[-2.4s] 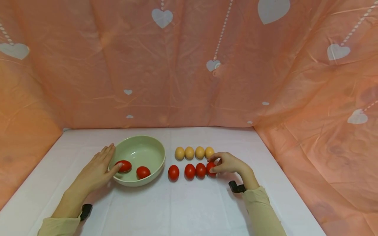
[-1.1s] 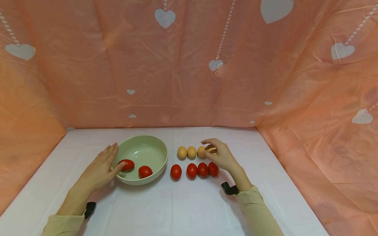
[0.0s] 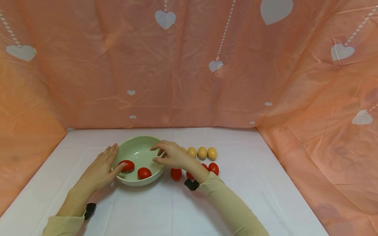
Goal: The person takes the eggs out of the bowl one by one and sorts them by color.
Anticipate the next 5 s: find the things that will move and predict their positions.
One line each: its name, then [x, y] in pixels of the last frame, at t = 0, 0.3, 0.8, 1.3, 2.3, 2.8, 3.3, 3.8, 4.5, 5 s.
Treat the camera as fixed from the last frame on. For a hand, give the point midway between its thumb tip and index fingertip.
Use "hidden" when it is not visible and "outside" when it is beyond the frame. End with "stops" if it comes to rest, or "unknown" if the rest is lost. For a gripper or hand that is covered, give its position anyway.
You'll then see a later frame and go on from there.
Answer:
red egg: [144, 173] [144, 173] [144, 173] [142, 172] [141, 166] [147, 156] [169, 148] [193, 147] [216, 154] [224, 159]
right hand: [150, 156] [143, 162] [138, 171] [137, 173] [136, 166] [143, 156] [165, 147] [190, 146] [214, 152] [222, 156]

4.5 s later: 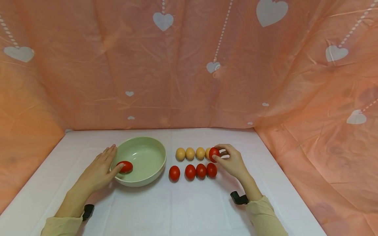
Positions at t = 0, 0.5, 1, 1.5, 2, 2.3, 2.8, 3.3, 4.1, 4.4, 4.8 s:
red egg: [214, 154] [222, 159] [223, 167] stops
right hand: [212, 152] [220, 156] [219, 164] [218, 165] [218, 166] [218, 165] [218, 157] [202, 150] [165, 145] [151, 148] [134, 155]

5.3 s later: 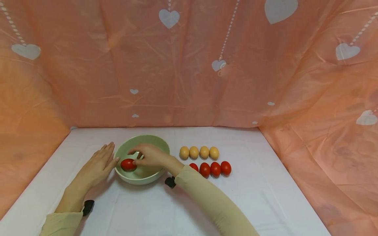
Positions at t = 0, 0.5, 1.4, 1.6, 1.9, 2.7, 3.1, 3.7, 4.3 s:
red egg: [129, 165] [129, 164] [132, 164] [133, 163] [135, 161] [145, 153] [158, 149] [179, 145] [203, 145]
right hand: [128, 159] [126, 161] [128, 165] [129, 164] [131, 162] [141, 154] [154, 150] [176, 145] [200, 145]

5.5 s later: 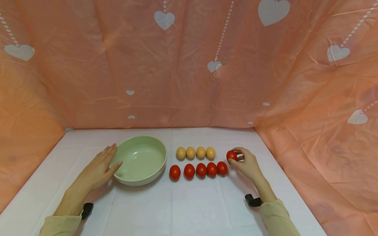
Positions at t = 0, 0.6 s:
red egg: [232, 157] [233, 166]
right hand: [229, 155] [228, 164]

